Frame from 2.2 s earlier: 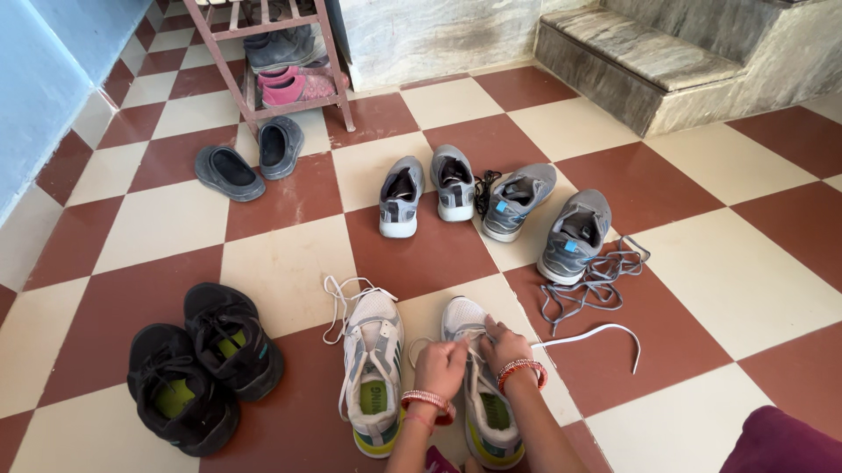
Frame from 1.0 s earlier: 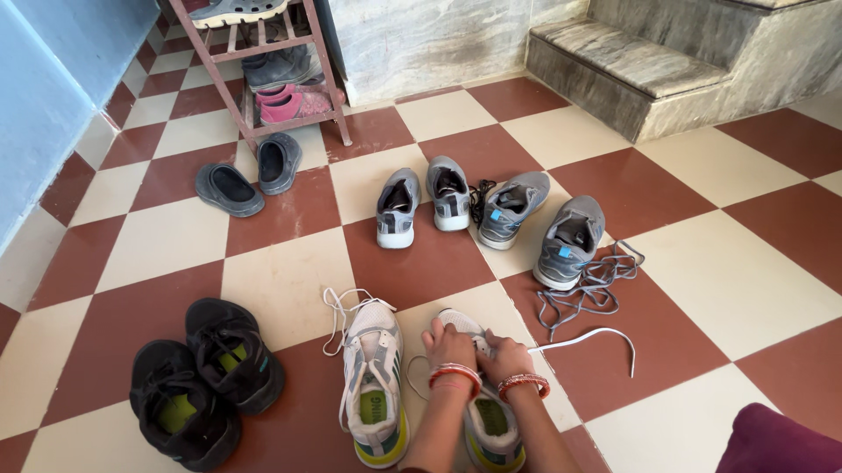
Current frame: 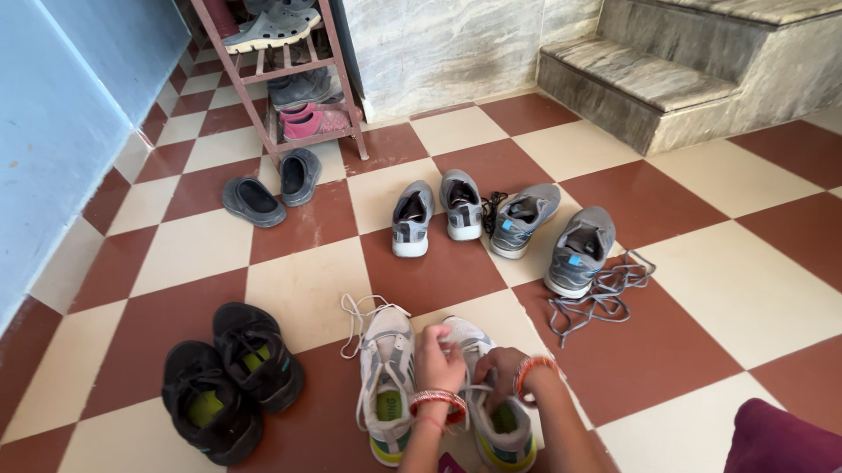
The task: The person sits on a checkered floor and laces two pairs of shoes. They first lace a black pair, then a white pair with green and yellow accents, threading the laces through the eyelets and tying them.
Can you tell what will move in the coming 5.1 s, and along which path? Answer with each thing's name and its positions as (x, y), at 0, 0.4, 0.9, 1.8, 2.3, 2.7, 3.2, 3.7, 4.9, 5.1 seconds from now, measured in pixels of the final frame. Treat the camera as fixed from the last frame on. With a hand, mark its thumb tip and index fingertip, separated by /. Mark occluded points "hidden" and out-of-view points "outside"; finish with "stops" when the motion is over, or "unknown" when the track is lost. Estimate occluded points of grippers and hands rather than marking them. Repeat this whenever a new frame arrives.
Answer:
white sneaker with green and yellow accents: (488, 394) (486, 396) (492, 404) (492, 404) (492, 404) (492, 404) (492, 400) (494, 401) (475, 380) (462, 374)
white shoelace: (471, 355) (505, 324) (520, 335) (483, 321) (468, 343) (466, 348) (463, 353) (465, 353) (480, 348) (461, 332)
left hand: (459, 344)/(447, 333) (479, 383)/(466, 386) (473, 372)/(462, 370) (453, 334)/(457, 326) (428, 342)/(436, 353) (449, 351)/(455, 361) (458, 367)/(458, 361) (464, 370)/(462, 363) (453, 360)/(430, 345) (444, 356)/(427, 345)
right hand: (492, 403)/(481, 378) (574, 271)/(566, 275) (591, 255)/(583, 243) (533, 293)/(519, 280) (479, 369)/(489, 373) (490, 364)/(484, 359) (485, 373)/(480, 368) (480, 373)/(475, 368) (504, 356)/(505, 358) (482, 341)/(481, 334)

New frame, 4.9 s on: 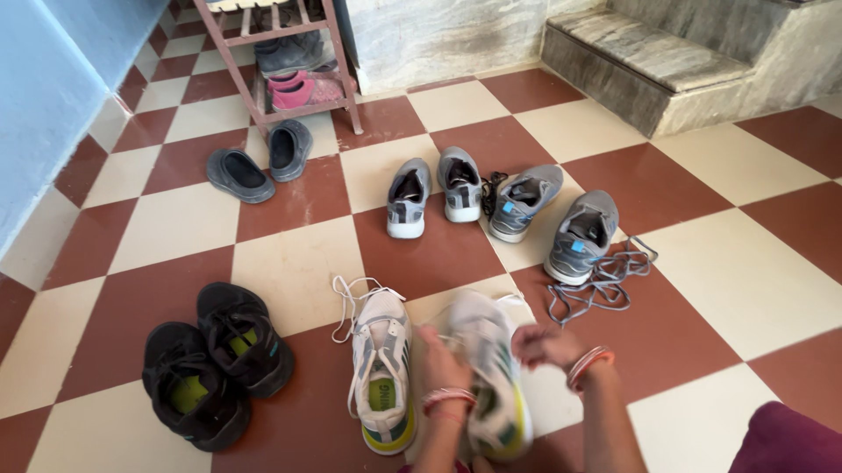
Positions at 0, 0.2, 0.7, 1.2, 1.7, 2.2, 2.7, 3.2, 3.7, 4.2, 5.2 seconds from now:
white sneaker with green and yellow accents: (485, 373) (471, 367) (492, 380) (475, 366) (469, 367) (473, 370) (480, 371) (479, 367) (482, 363) stops
white shoelace: (489, 339) (470, 322) (468, 336) (494, 310) (479, 327) (480, 327) (466, 334) (514, 323) (503, 314) (464, 314) (477, 308)
left hand: (461, 351)/(437, 335) (452, 347)/(435, 334) (460, 352)/(444, 341) (447, 343)/(443, 339) (449, 341)/(440, 336) (450, 341)/(442, 340) (458, 340)/(448, 337) (453, 329)/(443, 327) (495, 363)/(479, 358) (443, 264)/(459, 288) (474, 309)/(476, 305)
right hand: (514, 349)/(516, 350) (491, 332)/(490, 325) (477, 348)/(476, 345) (554, 301)/(551, 306) (545, 307)/(557, 289) (507, 324)/(507, 325) (481, 333)/(480, 335) (610, 292)/(603, 304) (528, 324)/(536, 312) (491, 333)/(504, 309) (500, 268)/(497, 256)

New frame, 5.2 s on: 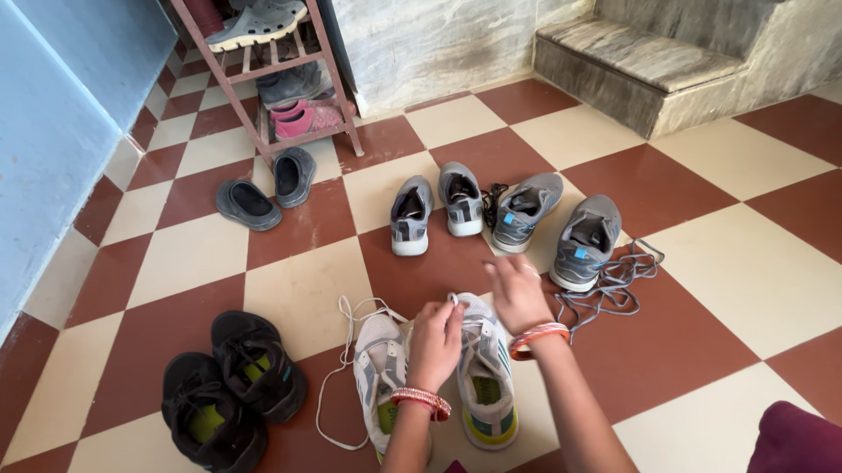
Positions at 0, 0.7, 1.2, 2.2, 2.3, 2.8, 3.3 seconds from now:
white shoelace: (467, 318) (463, 342) (470, 333) (463, 320) (463, 320) (471, 337) (471, 331)
left hand: (464, 319)/(466, 316) (527, 370)/(536, 374) (487, 332)/(493, 331) (431, 321)/(436, 321) (420, 323)/(418, 322) (463, 332)/(461, 329) (476, 320)/(477, 317)
right hand: (486, 277)/(482, 266) (502, 304)/(493, 317) (484, 318)/(480, 341) (504, 314)/(497, 321) (509, 314)/(505, 324) (472, 346)/(491, 314) (478, 367)/(491, 347)

